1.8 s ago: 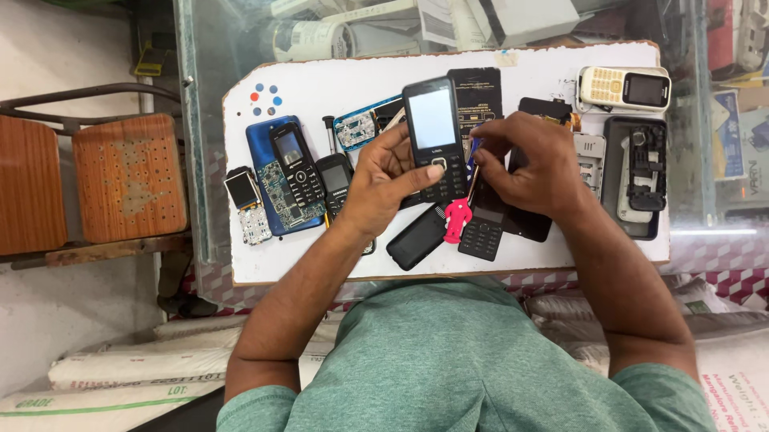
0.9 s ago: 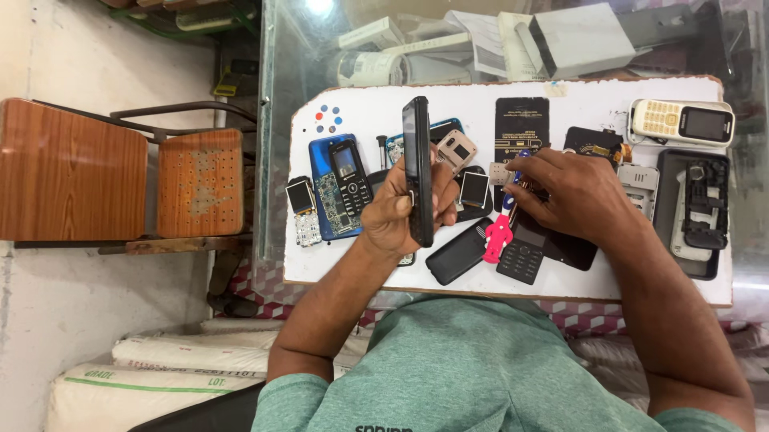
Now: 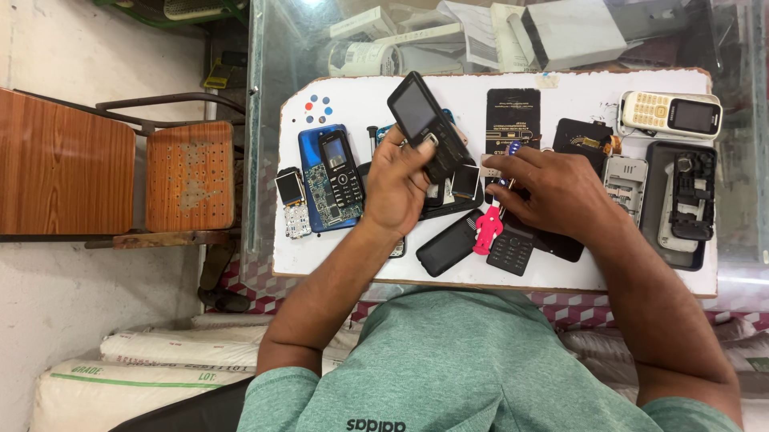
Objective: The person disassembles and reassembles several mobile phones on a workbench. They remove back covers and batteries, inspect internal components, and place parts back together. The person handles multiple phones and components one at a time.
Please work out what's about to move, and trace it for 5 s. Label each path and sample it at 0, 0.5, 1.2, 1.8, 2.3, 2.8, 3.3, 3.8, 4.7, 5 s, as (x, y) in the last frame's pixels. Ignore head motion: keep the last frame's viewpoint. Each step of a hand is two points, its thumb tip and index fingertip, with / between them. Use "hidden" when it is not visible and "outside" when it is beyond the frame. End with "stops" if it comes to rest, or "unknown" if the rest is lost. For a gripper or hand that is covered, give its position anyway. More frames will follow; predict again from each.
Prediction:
black Lava keypad phone: (428, 127) (468, 153) (471, 158) (471, 156) (481, 166) (495, 174) (489, 180) (476, 177) (459, 167) (459, 168)
left hand: (425, 145)/(428, 119) (476, 184)/(464, 155) (476, 189)/(463, 162) (475, 187)/(464, 160) (481, 193)/(472, 163) (492, 205)/(489, 168) (454, 170)/(493, 168) (438, 158)/(477, 160) (418, 146)/(467, 146) (420, 146)/(469, 147)
right hand: (490, 190)/(487, 163) (503, 174)/(498, 155) (504, 192)/(499, 176) (505, 192)/(502, 180) (473, 227)/(513, 127) (475, 237)/(503, 131) (463, 242)/(501, 134) (463, 249)/(490, 140) (474, 224)/(492, 149) (474, 226)/(492, 152)

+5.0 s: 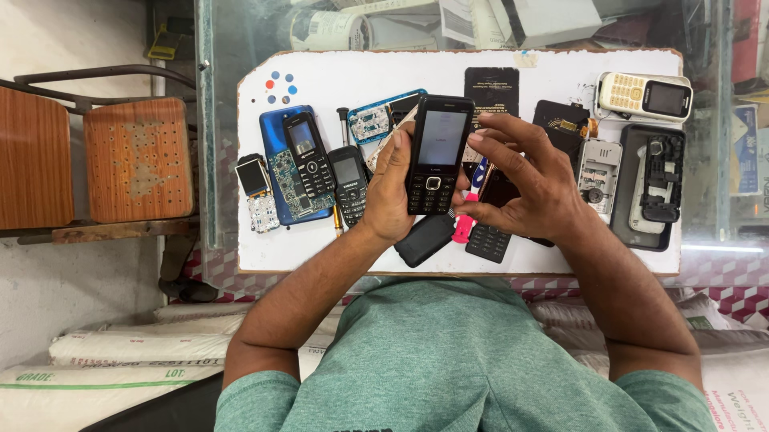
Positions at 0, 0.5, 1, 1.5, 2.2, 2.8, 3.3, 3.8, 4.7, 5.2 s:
black Lava keypad phone: (437, 156) (438, 153) (439, 152) (426, 143) (389, 123) (356, 117) (359, 121) (359, 121) (373, 118) (418, 132)
left hand: (395, 132)/(447, 133) (394, 133)/(441, 133) (396, 137)/(439, 137) (383, 128)/(429, 123) (345, 119)/(394, 112) (308, 117)/(375, 115) (313, 119)/(369, 111) (311, 117)/(364, 111) (328, 112)/(378, 108) (375, 117)/(419, 115)
right hand: (452, 217)/(471, 138) (434, 225)/(438, 190) (448, 197)/(444, 185) (438, 203)/(450, 180) (481, 164)/(505, 141) (483, 156)/(474, 142) (482, 148)/(489, 142) (471, 153)/(483, 143) (467, 149)/(474, 127) (471, 147)/(472, 131)

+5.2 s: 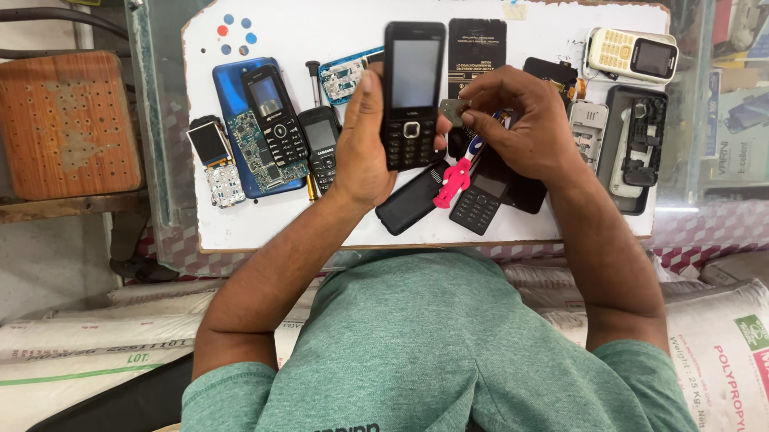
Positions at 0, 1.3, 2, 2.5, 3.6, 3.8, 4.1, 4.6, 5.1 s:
black Lava keypad phone: (413, 96) (429, 101) (417, 98) (420, 101) (425, 111) (426, 112) (425, 110) (425, 110) (429, 114)
left hand: (365, 77)/(414, 76) (389, 83)/(440, 81) (378, 80)/(425, 84) (380, 85)/(428, 76) (376, 93)/(431, 91) (379, 91)/(433, 93) (378, 89)/(431, 91) (378, 88)/(428, 86) (388, 91)/(434, 86)
right hand: (465, 116)/(468, 98) (465, 121)/(461, 105) (484, 98)/(477, 94) (481, 102)/(471, 87) (491, 102)/(490, 98) (487, 105)/(488, 96) (488, 107)/(487, 101) (485, 110)/(484, 92) (488, 114)/(491, 103)

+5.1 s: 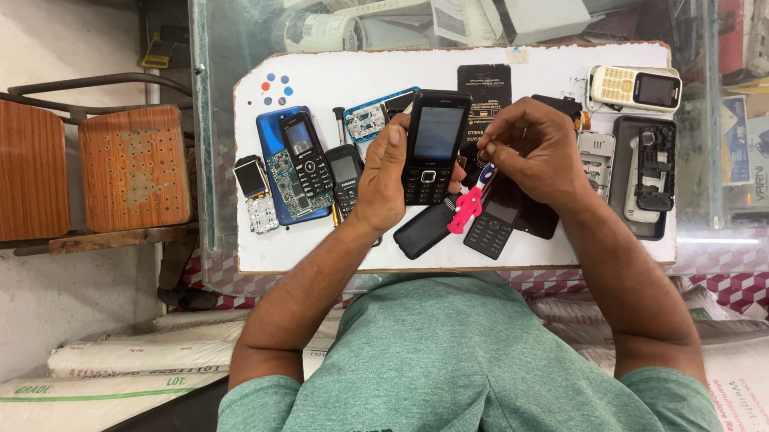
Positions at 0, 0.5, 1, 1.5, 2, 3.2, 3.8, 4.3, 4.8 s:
black Lava keypad phone: (434, 148) (431, 150) (431, 150) (442, 153) (440, 153) (431, 147) (427, 149) (417, 145) (430, 147)
left hand: (396, 130)/(438, 124) (393, 131)/(437, 122) (394, 131)/(436, 126) (405, 131)/(445, 133) (402, 129)/(448, 137) (385, 123)/(435, 130) (378, 130)/(431, 135) (378, 129)/(430, 134) (396, 126)/(435, 136)
right hand: (491, 145)/(493, 135) (505, 142)/(516, 117) (500, 147)/(501, 140) (476, 158)/(478, 151) (478, 158)/(477, 148) (483, 182)/(490, 179) (494, 170)/(498, 172) (492, 170)/(502, 172) (484, 169)/(486, 167)

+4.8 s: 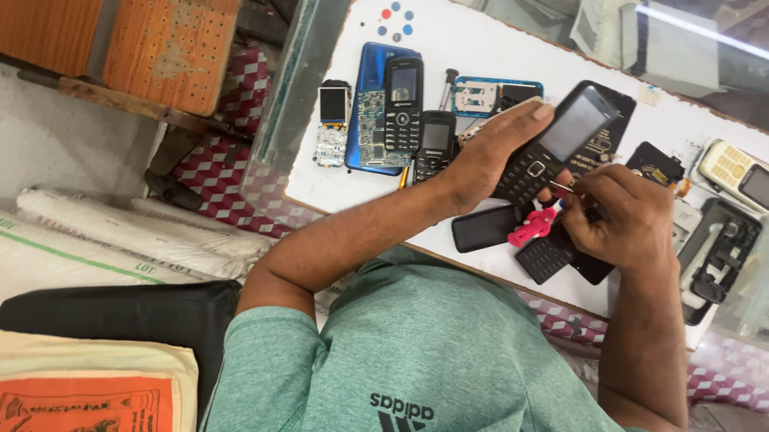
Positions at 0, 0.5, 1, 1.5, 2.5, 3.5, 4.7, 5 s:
black Lava keypad phone: (556, 144) (561, 145) (586, 161) (572, 174) (531, 189) stops
black phone front housing with keypad: (402, 104) (402, 104) (402, 104) (402, 104) (441, 119) (454, 104) stops
green circuit board: (375, 130) (375, 130) (375, 130) (375, 130) (412, 115) (412, 138) stops
bare phone board with small screen and white keypad: (333, 124) (333, 124) (333, 124) (333, 124) (333, 124) (333, 124) (308, 115) (302, 113)
black Samsung keypad phone: (435, 148) (435, 148) (435, 148) (435, 148) (452, 174) (459, 197) stops
left hand: (545, 107)/(565, 135) (551, 104)/(572, 131) (576, 181)/(578, 162) (576, 203)/(571, 158) (453, 186)/(416, 107) (388, 116)/(364, 71) (332, 89)/(325, 64) (312, 130)/(279, 72)
right hand: (574, 190)/(577, 189) (594, 193)/(598, 191) (576, 198)/(576, 172) (614, 189)/(652, 188) (541, 214)/(551, 151) (539, 222)/(553, 157) stops

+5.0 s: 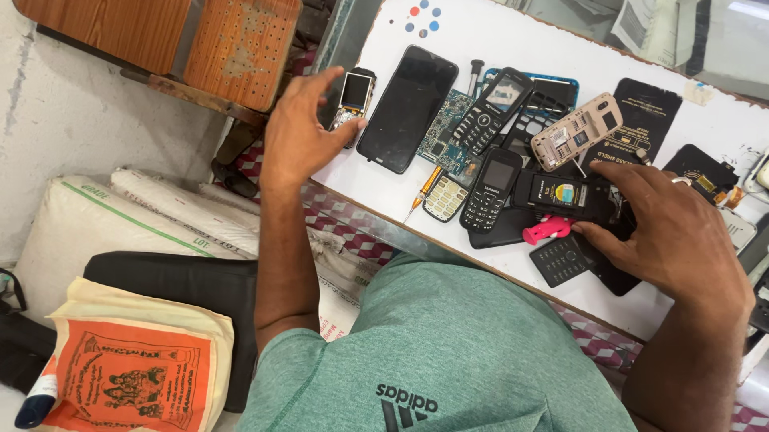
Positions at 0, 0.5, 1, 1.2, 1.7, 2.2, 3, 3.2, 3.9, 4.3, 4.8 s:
bare phone board with small screen and white keypad: (352, 106) (352, 91) (525, 148) (524, 153) (517, 155) stops
left hand: (359, 122)/(336, 66) (371, 102)/(354, 55) (531, 161)/(541, 119) (537, 147)/(539, 110) (511, 401)/(510, 407) (464, 383)/(472, 389) (565, 360)/(545, 361) (565, 361)/(544, 366) (537, 418)/(531, 402) (558, 370)/(528, 381) (478, 421)/(507, 404)
right hand: (579, 235)/(605, 168) (581, 236)/(602, 171) (593, 224)/(623, 165) (598, 220)/(634, 164) (643, 196)/(658, 169) (624, 197)/(644, 167) (621, 200)/(643, 160) stops

